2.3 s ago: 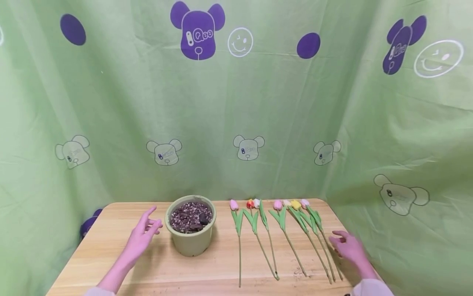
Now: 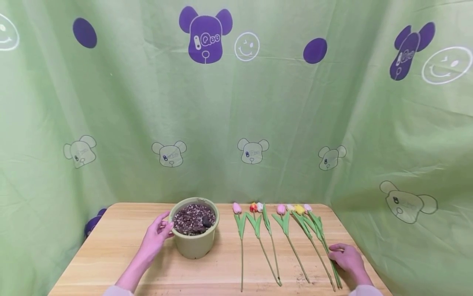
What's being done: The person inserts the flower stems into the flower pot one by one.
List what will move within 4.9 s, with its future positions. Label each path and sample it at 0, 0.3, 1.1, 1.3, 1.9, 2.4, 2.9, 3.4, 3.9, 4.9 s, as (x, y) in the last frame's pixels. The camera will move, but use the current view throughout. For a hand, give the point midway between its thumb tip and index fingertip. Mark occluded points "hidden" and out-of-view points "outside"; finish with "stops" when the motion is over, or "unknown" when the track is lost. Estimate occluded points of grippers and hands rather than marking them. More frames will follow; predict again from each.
pale pink and white tulip: (324, 238) (324, 238) (329, 225) (328, 221) (319, 210) (301, 203) (276, 195) (246, 184) (223, 179) (209, 178)
right hand: (339, 250) (339, 250) (342, 237) (339, 234) (328, 226) (309, 218) (283, 208) (253, 199) (232, 194) (215, 190)

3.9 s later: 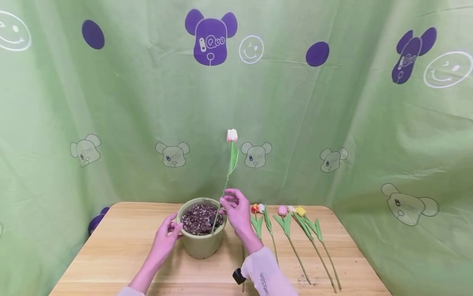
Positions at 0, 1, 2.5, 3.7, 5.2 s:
pale pink and white tulip: (227, 178) (213, 178) (195, 181) (186, 189) (186, 188)
right hand: (234, 195) (218, 190) (205, 196) (199, 206) (200, 205)

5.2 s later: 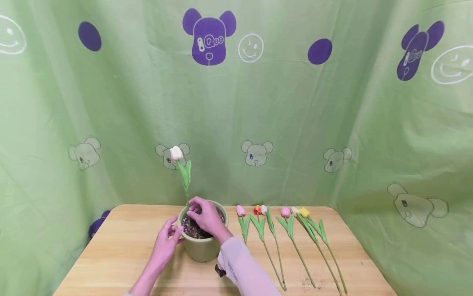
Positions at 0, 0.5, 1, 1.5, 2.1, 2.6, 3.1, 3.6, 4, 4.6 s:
right hand: (201, 208) (204, 203) (230, 203) (287, 219) (351, 243) (350, 252) (342, 254) (341, 258) (341, 261) (341, 256)

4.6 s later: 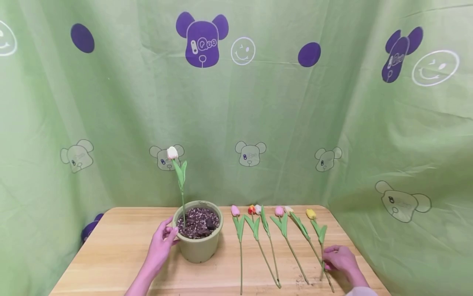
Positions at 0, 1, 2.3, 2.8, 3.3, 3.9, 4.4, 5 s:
yellow tulip: (322, 243) (314, 228) (268, 208) (249, 200) (232, 191) (220, 182) (216, 180) (211, 178)
right hand: (333, 253) (323, 238) (277, 221) (258, 212) (241, 204) (229, 192) (224, 190) (219, 186)

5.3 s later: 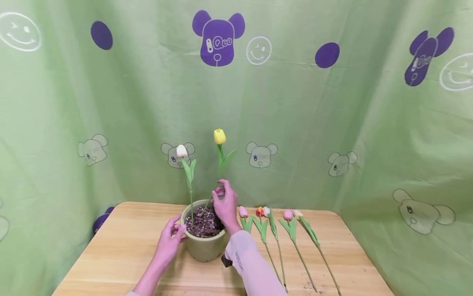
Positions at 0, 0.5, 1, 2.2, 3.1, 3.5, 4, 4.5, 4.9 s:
yellow tulip: (219, 177) (214, 178) (209, 182) (203, 186) (201, 188) (199, 189) stops
right hand: (226, 186) (222, 189) (218, 190) (213, 197) (211, 201) stops

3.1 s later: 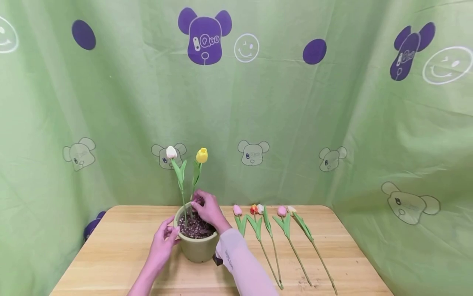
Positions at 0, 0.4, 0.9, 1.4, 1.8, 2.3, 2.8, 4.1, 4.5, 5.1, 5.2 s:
right hand: (204, 201) (203, 202) (203, 202) (203, 203) (203, 204) (203, 205) (203, 205) (204, 199) (215, 196) (264, 203) (275, 208)

